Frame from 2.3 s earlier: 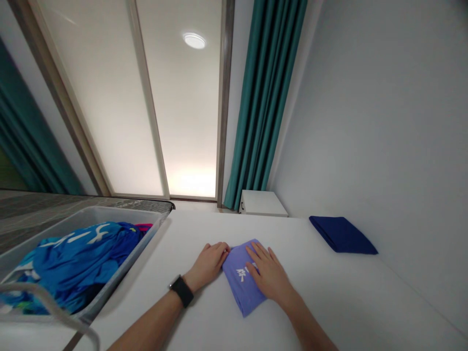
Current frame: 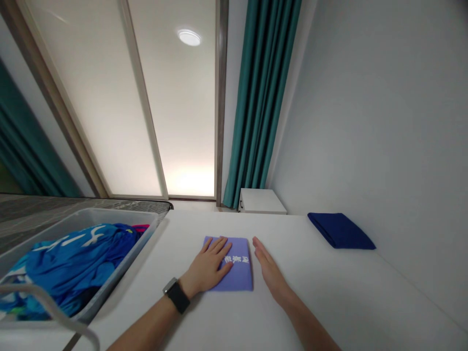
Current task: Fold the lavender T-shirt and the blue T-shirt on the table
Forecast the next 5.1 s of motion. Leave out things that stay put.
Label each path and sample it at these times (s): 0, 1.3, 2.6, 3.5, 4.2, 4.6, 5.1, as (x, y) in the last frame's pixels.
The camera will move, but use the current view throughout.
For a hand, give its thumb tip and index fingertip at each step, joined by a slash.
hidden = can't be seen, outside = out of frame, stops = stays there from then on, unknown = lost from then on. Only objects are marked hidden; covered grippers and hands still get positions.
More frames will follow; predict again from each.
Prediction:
lavender T-shirt: (233, 264) (237, 268) (237, 270) (251, 276) (247, 273) stops
left hand: (232, 264)/(234, 244) (213, 246)/(218, 245) (213, 250)/(215, 247) (225, 277)/(226, 281) (224, 264)/(226, 268) (219, 256)/(224, 246) (224, 239)/(228, 243)
right hand: (257, 246)/(252, 237) (257, 251)/(255, 235) (257, 253)/(249, 245) (260, 254)/(256, 247) (248, 259)/(248, 243) (264, 247)/(264, 237) (260, 245)/(258, 235)

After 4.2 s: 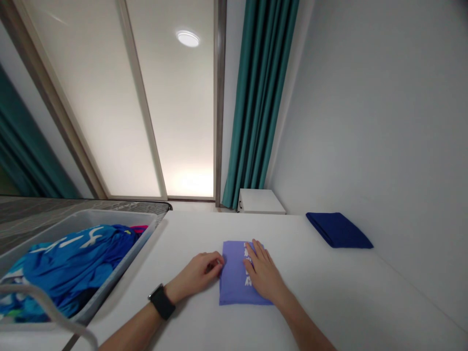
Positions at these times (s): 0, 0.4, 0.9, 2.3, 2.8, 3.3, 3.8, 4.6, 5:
left hand: (222, 265)/(224, 269) (218, 257)/(223, 247) (223, 240)/(226, 244) (232, 256)/(236, 241) (240, 302)/(237, 259) (208, 246)/(210, 234) (233, 283)/(237, 275) (226, 279)/(228, 276) (225, 280)/(229, 277)
right hand: (246, 259)/(247, 244) (262, 247)/(262, 237) (258, 246)/(257, 235) (245, 265)/(244, 247) (250, 264)/(247, 247) (271, 254)/(266, 242) (260, 246)/(257, 237) (251, 245)/(250, 243) (245, 252)/(253, 254)

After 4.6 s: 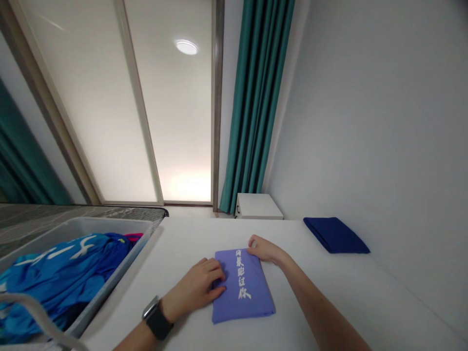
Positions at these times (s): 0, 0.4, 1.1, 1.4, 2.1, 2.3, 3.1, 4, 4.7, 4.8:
lavender T-shirt: (242, 285) (241, 285) (254, 276) (268, 267) (330, 267) (344, 261) (342, 241) (341, 227) (347, 226) (347, 225)
left hand: (223, 288)/(225, 286) (223, 289)/(226, 286) (242, 253)/(244, 255) (258, 243)/(261, 243) (315, 243)/(313, 248) (326, 238)/(323, 242) (325, 221)/(322, 224) (321, 214)/(321, 218) stops
right hand: (249, 252)/(248, 249) (242, 259)/(251, 261) (256, 251)/(257, 249) (270, 243)/(272, 243) (343, 268)/(329, 260) (355, 258)/(344, 254) (368, 256)/(365, 253) (380, 247)/(374, 242) (385, 246)/(380, 241) (385, 247)/(380, 242)

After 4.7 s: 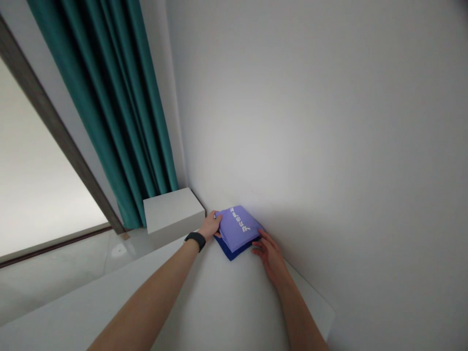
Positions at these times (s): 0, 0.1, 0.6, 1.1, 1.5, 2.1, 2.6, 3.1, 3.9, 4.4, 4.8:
left hand: (223, 216)/(223, 215) (222, 216)/(222, 216) (227, 224)/(227, 214) (234, 239)/(233, 225) (233, 245)/(234, 229) (218, 233)/(218, 222) (231, 244)/(228, 227) (215, 235)/(219, 227) (222, 240)/(224, 235) (225, 241)/(230, 235) (226, 244)/(232, 236)
right hand: (261, 238)/(260, 230) (261, 239)/(260, 231) (263, 238)/(264, 230) (260, 239)/(260, 230) (260, 240)/(260, 230) (249, 230)/(243, 223) (230, 217)/(230, 209) (228, 227)/(227, 215) (237, 243)/(232, 232) (238, 237)/(234, 229) (238, 238)/(234, 228)

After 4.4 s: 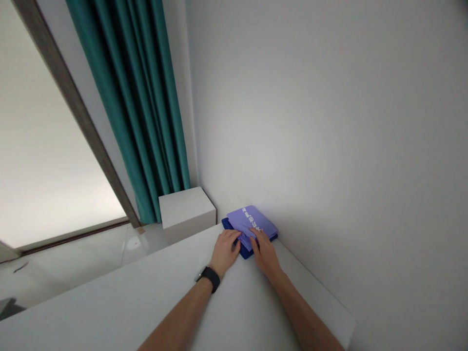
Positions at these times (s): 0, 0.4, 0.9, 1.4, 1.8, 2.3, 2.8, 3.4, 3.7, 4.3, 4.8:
left hand: (239, 241)/(243, 235) (239, 244)/(245, 237) (238, 243)/(242, 231) (245, 251)/(250, 239) (231, 237)/(234, 227) (233, 234)/(232, 222) (229, 228)/(229, 217) (244, 239)/(239, 221) (250, 259)/(255, 240) (235, 282)/(243, 260) (211, 300)/(215, 296)
right hand: (252, 238)/(248, 230) (252, 239)/(248, 229) (255, 236)/(250, 227) (256, 236)/(250, 226) (257, 248)/(244, 237) (254, 259)/(244, 240) (264, 248)/(259, 231) (280, 242)/(275, 231) (280, 243)/(274, 231) (273, 258)/(266, 243) (250, 290)/(241, 272)

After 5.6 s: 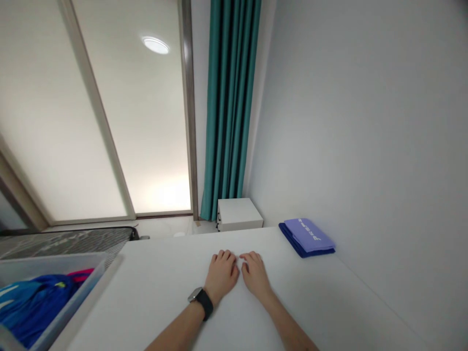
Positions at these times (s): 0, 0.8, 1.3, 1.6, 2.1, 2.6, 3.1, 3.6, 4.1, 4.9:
blue T-shirt with white print: (23, 304) (23, 304) (23, 304) (23, 304) (23, 304) outside outside outside outside outside
left hand: (234, 266)/(237, 264) (170, 277)/(176, 274) (149, 290)/(160, 283) (139, 293)/(148, 286) outside outside outside outside outside outside
right hand: (247, 264)/(239, 259) (201, 269)/(192, 265) (179, 272)/(171, 269) (172, 273)/(163, 272) (110, 294)/(91, 295) outside outside outside outside outside

